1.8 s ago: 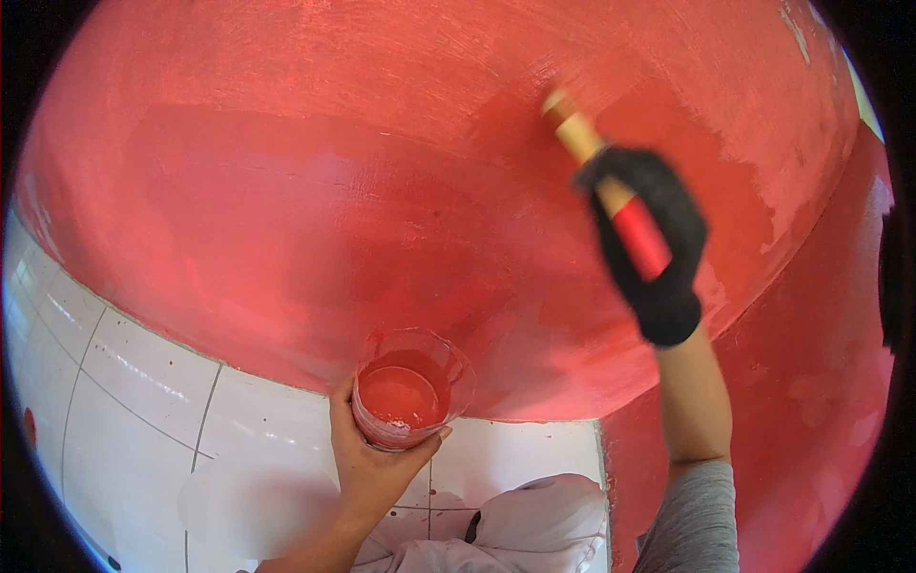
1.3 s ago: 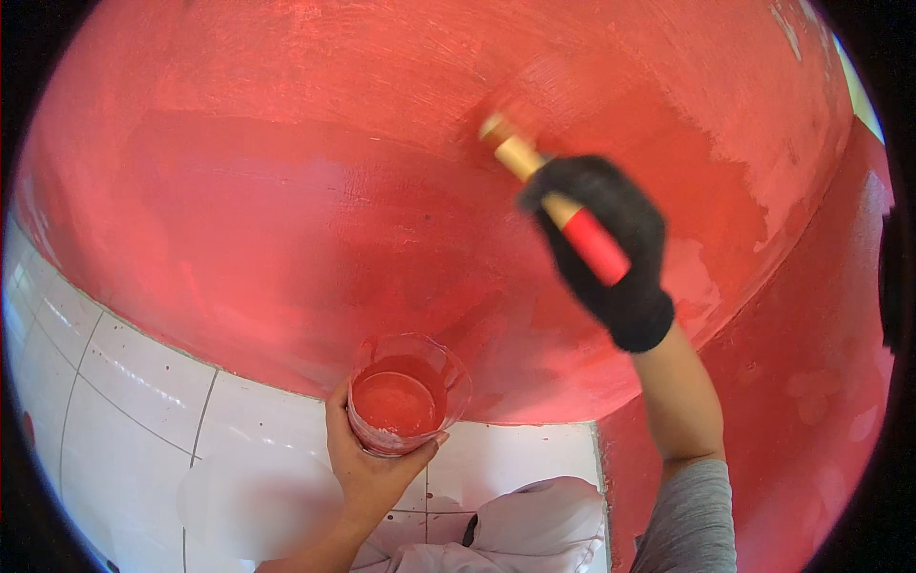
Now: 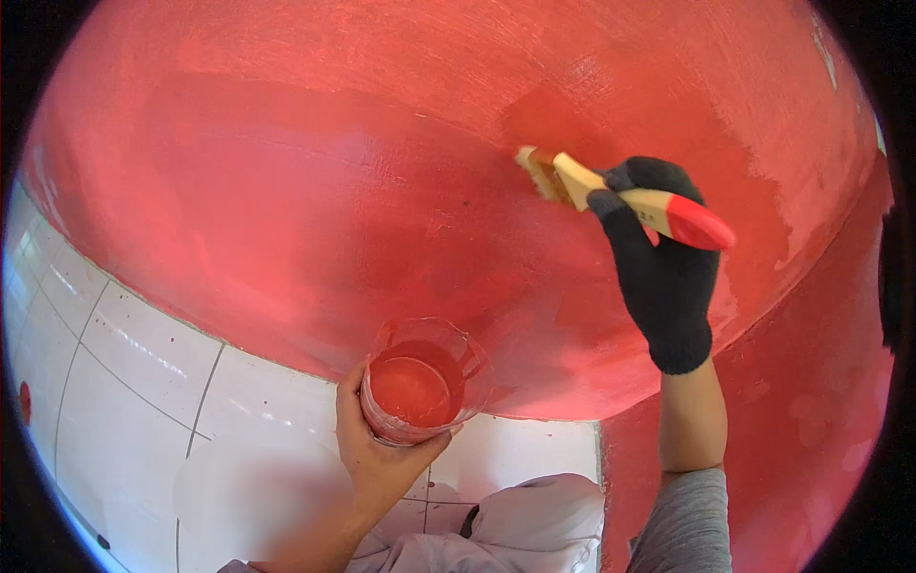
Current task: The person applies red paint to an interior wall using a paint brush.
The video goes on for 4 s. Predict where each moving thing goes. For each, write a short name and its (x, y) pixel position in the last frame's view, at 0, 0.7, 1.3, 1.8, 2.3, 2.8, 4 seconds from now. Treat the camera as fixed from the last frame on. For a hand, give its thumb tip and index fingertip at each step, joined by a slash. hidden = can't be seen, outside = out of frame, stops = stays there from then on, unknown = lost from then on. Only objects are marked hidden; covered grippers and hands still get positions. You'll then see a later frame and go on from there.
paint brush with red-tipped wooden handle: (608, 196) (710, 167) (697, 85) (699, 72) (510, 159) (493, 162) (487, 202)
clear plastic paint cup: hidden (418, 384) (431, 388) (399, 400) (387, 403) stops
right hand: (614, 183)/(635, 161) (688, 183)/(703, 176) (669, 97)/(685, 78) (677, 88)/(688, 72) (477, 182)/(480, 163) (475, 166)/(478, 140) (494, 214)/(493, 193)

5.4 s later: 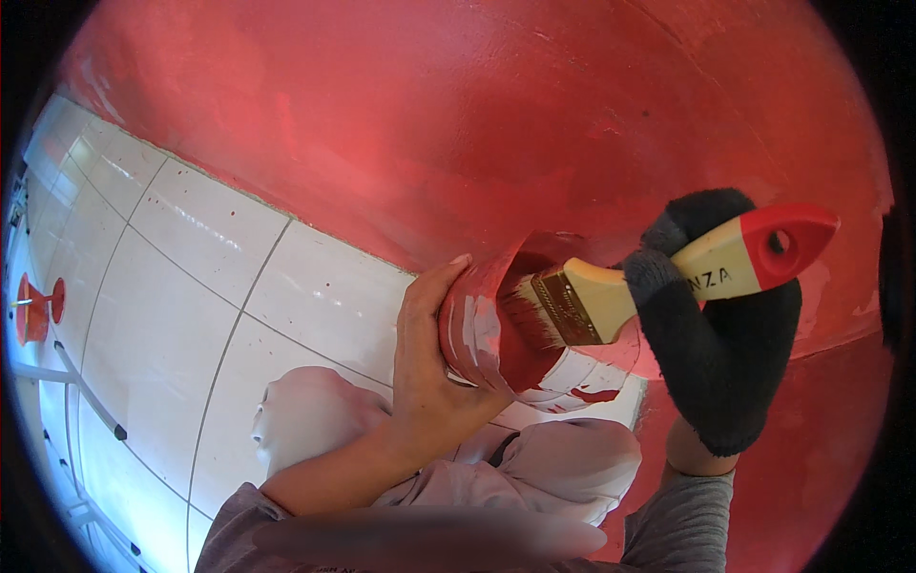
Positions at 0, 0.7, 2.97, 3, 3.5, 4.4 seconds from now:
paint brush with red-tipped wooden handle: (651, 281) (643, 271) hidden hidden hidden (806, 150)
clear plastic paint cup: (527, 324) (527, 321) (515, 306) (515, 306) (529, 315) (541, 323)

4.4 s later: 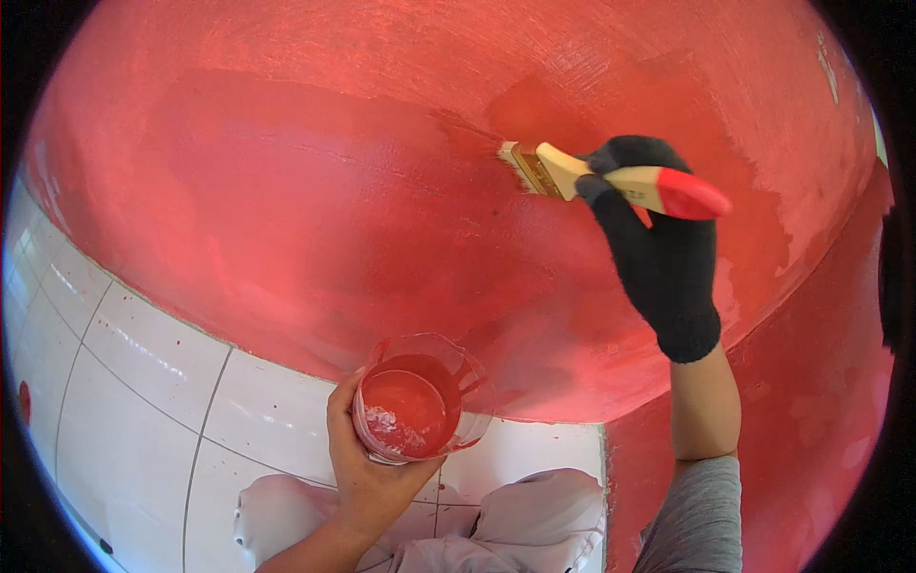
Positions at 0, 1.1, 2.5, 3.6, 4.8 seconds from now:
paint brush with red-tipped wooden handle: (601, 180) (703, 113) (721, 255) (708, 307) (607, 214)
clear plastic paint cup: (419, 400) (433, 399) (425, 395) (500, 440) (227, 439)
left hand: (457, 447)/(365, 375) (466, 446)/(381, 375) (470, 448)/(404, 373) outside/(441, 360) (280, 569)/(186, 304)
right hand: (616, 169)/(632, 145) (698, 127)/(710, 107) (712, 267)/(720, 255) (608, 348)/(640, 328) (551, 321)/(567, 284)

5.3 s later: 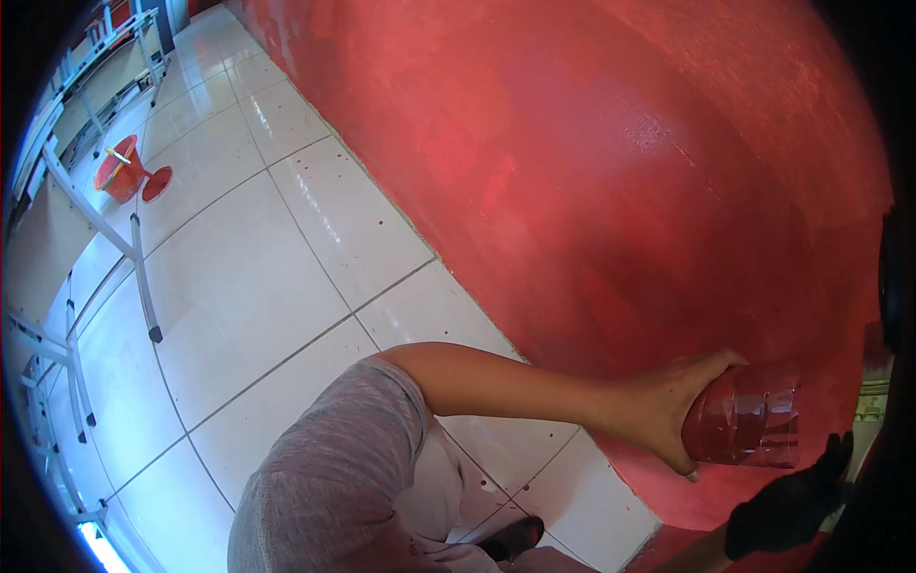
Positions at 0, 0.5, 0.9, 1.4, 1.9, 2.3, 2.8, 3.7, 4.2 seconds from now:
paint brush with red-tipped wooden handle: hidden (853, 396) (812, 455) (775, 470) (758, 446) (751, 440) (747, 438) (777, 432) (782, 412)
clear plastic paint cup: (743, 417) (715, 415) (701, 446) (676, 444) (670, 447) (671, 447) (670, 445) (699, 429) (731, 413)
left hand: (680, 471)/(744, 366) (664, 467)/(718, 370) (658, 490)/(709, 402) (638, 491)/(680, 407) (629, 490)/(674, 407) (631, 487)/(677, 409) (635, 486)/(673, 407) (662, 477)/(706, 390) (695, 470)/(734, 374)

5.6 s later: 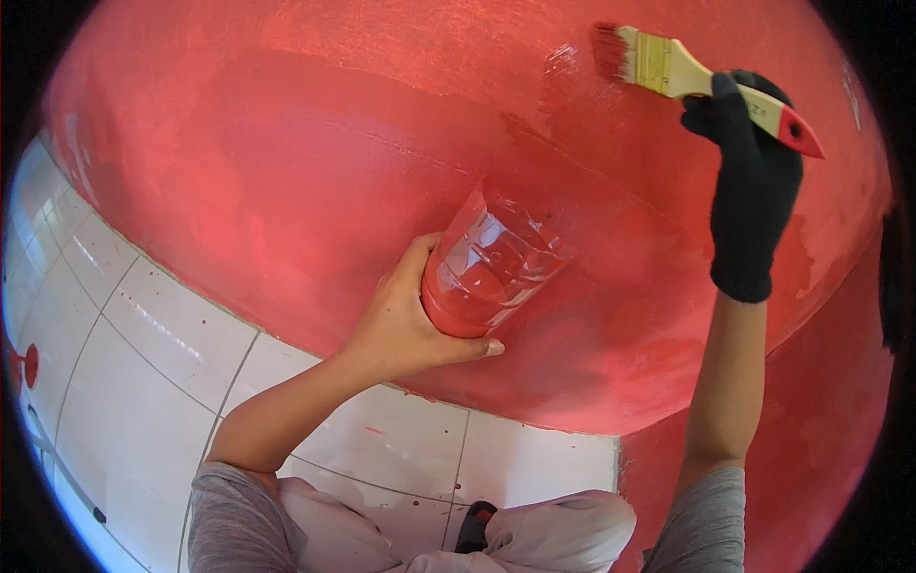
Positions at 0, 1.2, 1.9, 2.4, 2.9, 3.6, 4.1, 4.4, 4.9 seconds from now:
paint brush with red-tipped wooden handle: (701, 83) (754, 32) (644, 105) (706, 110) (594, 137) (586, 81) (634, 123) (653, 137) (548, 208)
clear plastic paint cup: (492, 262) (518, 360) (523, 388) (523, 394) (525, 398) (515, 395) (513, 393) (515, 394) (514, 404)
left hand: (501, 348)/(459, 244) (491, 429)/(494, 323) (492, 452)/(504, 351) (491, 458)/(507, 359) (492, 459)/(511, 367) (483, 456)/(508, 363) (480, 452)/(503, 361) (483, 453)/(503, 362) (482, 457)/(505, 369)
right hand: (726, 85)/(723, 82) (755, 38)/(755, 28) (640, 121)/(645, 106) (702, 120)/(714, 105) (595, 139)/(612, 119) (575, 94)/(590, 70) (626, 111)/(646, 90) (646, 133)/(666, 109) (531, 231)/(540, 213)

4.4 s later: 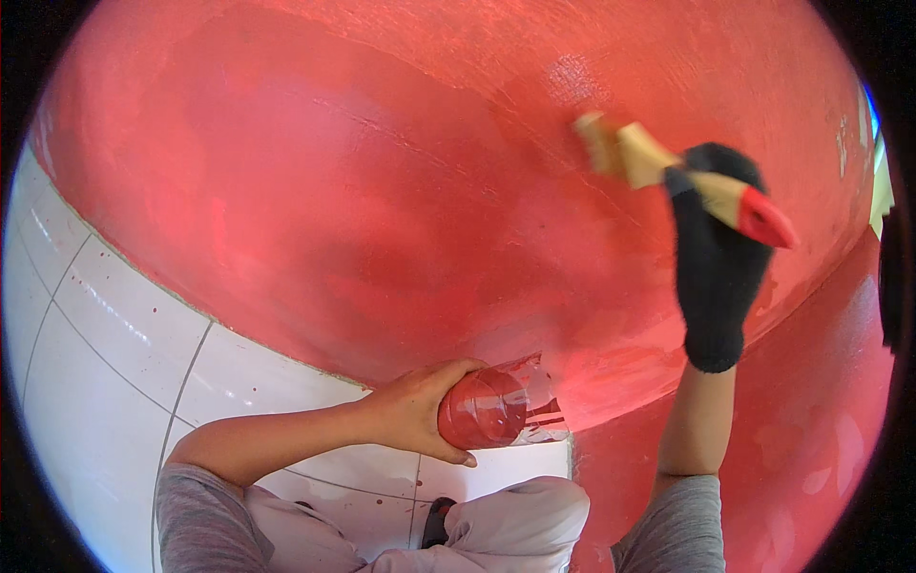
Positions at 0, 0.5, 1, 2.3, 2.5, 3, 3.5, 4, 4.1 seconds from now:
paint brush with red-tipped wooden handle: (676, 175) (561, 228) (530, 237) (500, 232) (466, 214) (443, 208) (443, 200) (606, 212) (580, 228)
clear plastic paint cup: (499, 404) (498, 413) (499, 421) (499, 428) (499, 427) (491, 423) (490, 421) (493, 428) (494, 428)
left hand: (469, 462)/(486, 371) (467, 467)/(488, 378) (467, 473)/(495, 385) (463, 473)/(490, 393) (462, 474)/(491, 390) (455, 470)/(483, 386) (454, 468)/(482, 384) (461, 475)/(488, 390) (462, 475)/(489, 390)
right hand: (671, 170)/(693, 151) (540, 248)/(553, 232) (521, 248)/(520, 227) (492, 240)/(488, 221) (467, 234)/(453, 208) (450, 223)/(441, 203) (449, 217)/(441, 195) (568, 236)/(573, 220) (552, 250)/(552, 230)

